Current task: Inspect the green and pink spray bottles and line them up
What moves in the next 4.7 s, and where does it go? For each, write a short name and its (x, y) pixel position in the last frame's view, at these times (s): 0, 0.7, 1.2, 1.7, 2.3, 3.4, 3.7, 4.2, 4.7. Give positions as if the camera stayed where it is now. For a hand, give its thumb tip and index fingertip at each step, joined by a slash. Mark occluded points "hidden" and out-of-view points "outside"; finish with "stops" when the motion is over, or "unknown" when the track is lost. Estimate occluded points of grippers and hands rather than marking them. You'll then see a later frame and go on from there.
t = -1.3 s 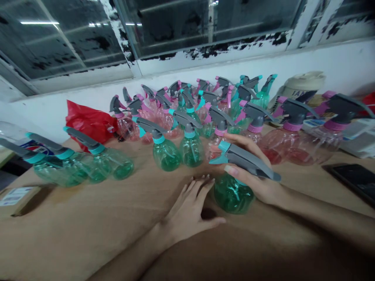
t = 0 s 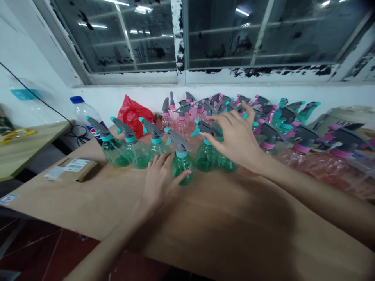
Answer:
green spray bottle: (182, 161) (183, 150) stops
green spray bottle: (206, 151) (206, 151) (218, 170) (255, 201) (289, 204) (283, 187) (282, 188) (283, 189) (286, 190)
left hand: (189, 169)/(176, 153) (188, 158)/(179, 144) (201, 180)/(189, 157) (271, 232)/(254, 191) (316, 240)/(292, 194) (268, 217)/(256, 184) (263, 213)/(252, 182) stops
right hand: (205, 133)/(206, 123) (200, 130)/(202, 130) (216, 150)/(215, 145) (299, 211)/(282, 182) (308, 189)/(301, 182) (287, 170)/(281, 160) (285, 172)/(274, 158) (285, 173)/(277, 159) (290, 171)/(286, 168)

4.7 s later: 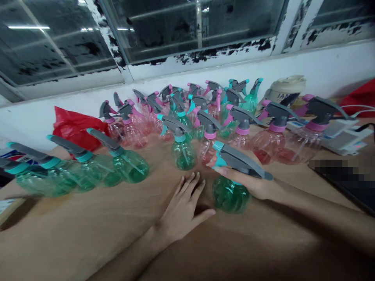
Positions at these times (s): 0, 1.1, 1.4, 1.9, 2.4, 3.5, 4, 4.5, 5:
right hand: (217, 171)/(215, 167) (217, 171)/(210, 165) (217, 170)/(215, 168) (216, 171)/(210, 155) (220, 171)/(229, 175) (217, 173)/(209, 169) (220, 174)/(217, 173) (221, 176)/(217, 171) (220, 175)/(210, 159)

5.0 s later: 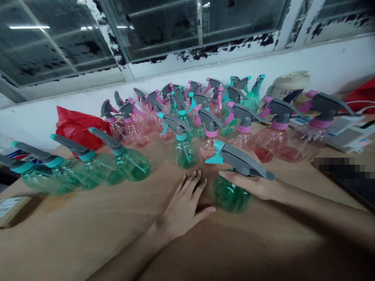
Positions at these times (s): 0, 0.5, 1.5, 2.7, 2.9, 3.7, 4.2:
green spray bottle: (233, 183) (226, 184) (159, 195) (155, 156) stops
green spray bottle: (185, 147) (185, 147) (185, 147) (183, 151) (184, 154) (215, 184) (237, 187)
left hand: (215, 210)/(207, 179) (215, 206)/(207, 175) (161, 209)/(152, 187) (152, 162)/(146, 152) (153, 162)/(147, 152) unknown
right hand: (221, 174)/(212, 157) (210, 175)/(205, 159) (159, 212)/(155, 172) (166, 128)/(172, 129) (165, 130)/(174, 132) (203, 164)/(211, 159) (277, 211)/(254, 152)

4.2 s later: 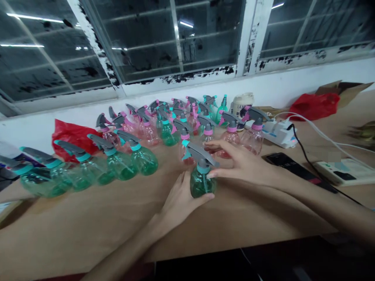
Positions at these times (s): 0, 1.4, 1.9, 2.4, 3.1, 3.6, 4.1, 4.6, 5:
green spray bottle: (203, 176) (212, 168) stops
left hand: (212, 195)/(198, 170) (185, 172)/(180, 160) (186, 171)/(177, 153) (184, 174)/(177, 161) stops
right hand: (209, 177)/(203, 146) (204, 157)/(200, 150) (204, 156)/(204, 153) (200, 154)/(197, 151) (199, 151)/(203, 155) (198, 153)/(205, 157) (199, 154)/(205, 158) (199, 153)/(201, 153) (198, 153)/(198, 152)

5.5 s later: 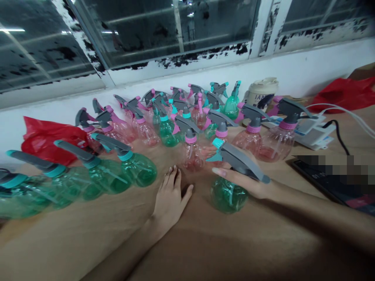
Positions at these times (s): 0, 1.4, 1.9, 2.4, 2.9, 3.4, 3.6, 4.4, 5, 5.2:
green spray bottle: (229, 184) (229, 185) (229, 185) (232, 187) (234, 190) (232, 192) (235, 191) (174, 188) (163, 163) (164, 160)
left hand: (189, 185)/(182, 170) (189, 185)/(182, 170) (189, 185)/(181, 171) (189, 185)/(181, 171) (189, 191)/(184, 177) (231, 217)/(216, 177) (243, 216)/(224, 177) (181, 202)/(166, 180) (171, 173)/(153, 159) (172, 170)/(153, 159)
right hand: (214, 172)/(226, 172) (213, 173)/(213, 164) (213, 171)/(215, 168) (214, 168)/(222, 174) (212, 180)/(213, 170) (232, 197)/(225, 161) (245, 203)/(238, 171) (222, 177)/(219, 170) (188, 153)/(198, 137) (185, 151)/(196, 138)

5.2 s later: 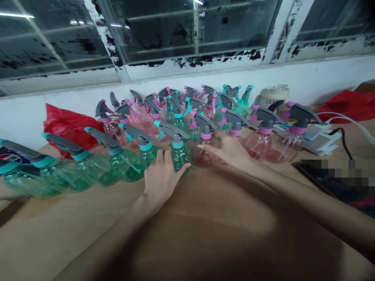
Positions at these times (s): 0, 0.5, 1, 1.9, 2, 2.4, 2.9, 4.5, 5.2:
pink spray bottle: (205, 146) (208, 151) (227, 178) (265, 200) (264, 200) (276, 200) (267, 180) (249, 179) (247, 180)
left hand: (187, 162)/(169, 151) (188, 162)/(167, 143) (212, 201)/(200, 177) (264, 229)/(245, 188) (265, 231)/(246, 187) (248, 231)/(233, 185) (231, 212)/(224, 182) (224, 207)/(222, 186) (224, 207)/(221, 186)
right hand: (201, 145)/(209, 135) (203, 150)/(209, 141) (228, 183)/(229, 162) (261, 188)/(254, 170) (261, 186)/(258, 175) (264, 178)/(276, 181) (258, 162)/(270, 166) (236, 169)/(231, 159) (236, 168)/(229, 157)

